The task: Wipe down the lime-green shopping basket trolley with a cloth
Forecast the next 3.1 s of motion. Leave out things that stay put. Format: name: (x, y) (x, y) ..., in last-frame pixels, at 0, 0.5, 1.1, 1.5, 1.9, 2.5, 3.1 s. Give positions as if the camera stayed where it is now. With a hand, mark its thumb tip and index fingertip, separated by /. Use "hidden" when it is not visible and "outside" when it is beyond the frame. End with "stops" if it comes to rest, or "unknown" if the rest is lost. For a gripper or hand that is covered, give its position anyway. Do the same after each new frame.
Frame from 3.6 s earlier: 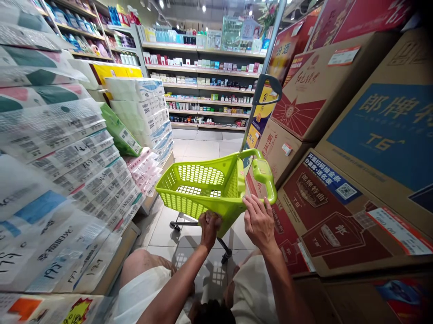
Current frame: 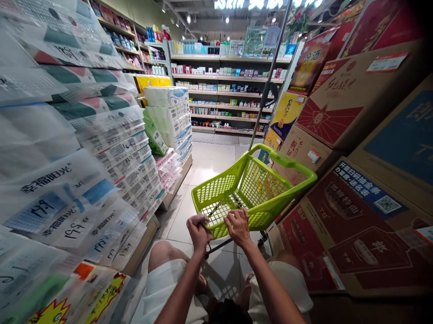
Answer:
small pinkish-grey cloth: (200, 221) (192, 226) (198, 229) (197, 216) (195, 207) (190, 203) (193, 220)
left hand: (199, 222)/(197, 219) (199, 233)/(200, 226) (202, 225)/(198, 224) (199, 214)/(197, 214) (199, 207)/(200, 204) (195, 202)/(194, 201) (196, 220)/(197, 224)
right hand: (226, 217)/(226, 220) (230, 220)/(229, 224) (230, 222)/(229, 225) (228, 223)/(229, 226) (229, 223)/(230, 226) (239, 227)/(239, 231) (243, 222)/(242, 227)

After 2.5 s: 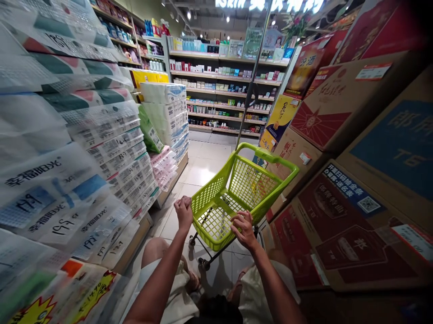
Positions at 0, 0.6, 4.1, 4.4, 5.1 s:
lime-green shopping basket trolley: (231, 200) (228, 196) (235, 211) (234, 207) (230, 207)
small pinkish-grey cloth: (185, 202) (187, 218) (205, 253) (200, 238) (203, 206)
left hand: (190, 200)/(188, 199) (190, 218)/(191, 222) (199, 235)/(202, 240) (197, 231)/(197, 233) (209, 206)/(210, 203)
right hand: (232, 225)/(232, 229) (236, 220)/(235, 225) (224, 244)/(228, 251) (233, 242)/(237, 252) (237, 247)/(236, 255)

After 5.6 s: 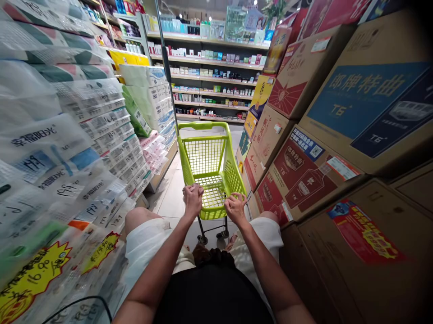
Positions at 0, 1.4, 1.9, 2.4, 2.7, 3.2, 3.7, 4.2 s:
small pinkish-grey cloth: (193, 190) hidden hidden hidden (205, 205) (210, 206) (206, 194) (201, 183)
right hand: (227, 201)/(225, 208) (229, 206)/(229, 214) (229, 205)/(229, 213) (229, 204)/(231, 212) (231, 204)/(232, 211) (230, 203)/(231, 211) (231, 203)/(232, 211) (235, 198)/(233, 203)

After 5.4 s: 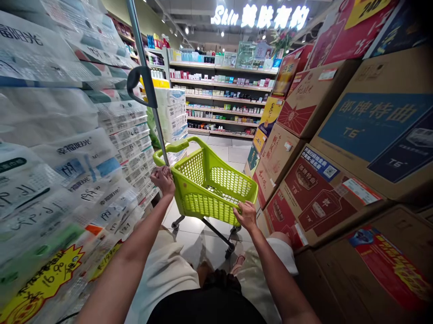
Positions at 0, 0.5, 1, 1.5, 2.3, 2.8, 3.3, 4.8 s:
lime-green shopping basket trolley: (208, 184) (208, 186) (210, 187) (210, 186) (214, 187) (213, 189) (214, 188) (219, 185)
small pinkish-grey cloth: (161, 174) (170, 182) (188, 191) (178, 196) (202, 200) (170, 179) (172, 187) (195, 200)
left hand: (169, 172)/(166, 169) (178, 182)/(178, 179) (192, 190)/(193, 187) (182, 192)/(178, 190) (203, 202)/(205, 197) (173, 182)/(172, 178) (174, 189)/(173, 184) (197, 195)/(194, 197)
right hand: (234, 208)/(238, 213) (235, 210)/(239, 215) (237, 212)/(241, 216) (237, 213)/(241, 217) (241, 213)/(245, 218) (241, 214)/(244, 218) (242, 213)/(245, 218) (221, 188)/(222, 190)

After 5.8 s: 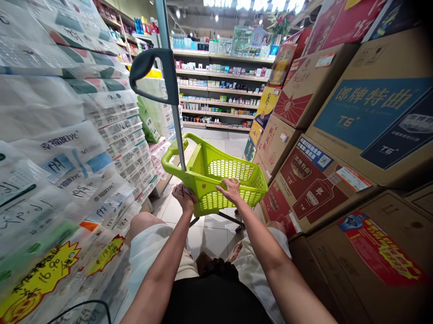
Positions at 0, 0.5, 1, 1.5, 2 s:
small pinkish-grey cloth: (183, 192) (188, 194) (184, 196) (175, 172) (185, 179)
left hand: (184, 187)/(179, 187) (187, 188)/(184, 188) (188, 194)/(182, 191) (174, 176)/(175, 170) (191, 180)/(190, 178)

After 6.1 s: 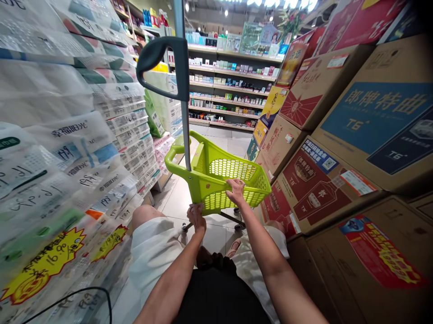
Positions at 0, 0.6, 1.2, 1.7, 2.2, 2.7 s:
lime-green shopping basket trolley: (218, 178) (220, 180) (228, 178) stops
small pinkish-grey cloth: (195, 211) (166, 170) (184, 169) (184, 164) (192, 167) (192, 167)
left hand: (199, 206)/(197, 204) (172, 179)/(172, 170) (179, 178)/(190, 169) (186, 173)/(194, 169) (192, 170)/(196, 172) (195, 172)/(199, 175)
right hand: (227, 192)/(224, 185) (230, 192)/(227, 186) (212, 192)/(209, 176) (215, 191)/(213, 176) stops

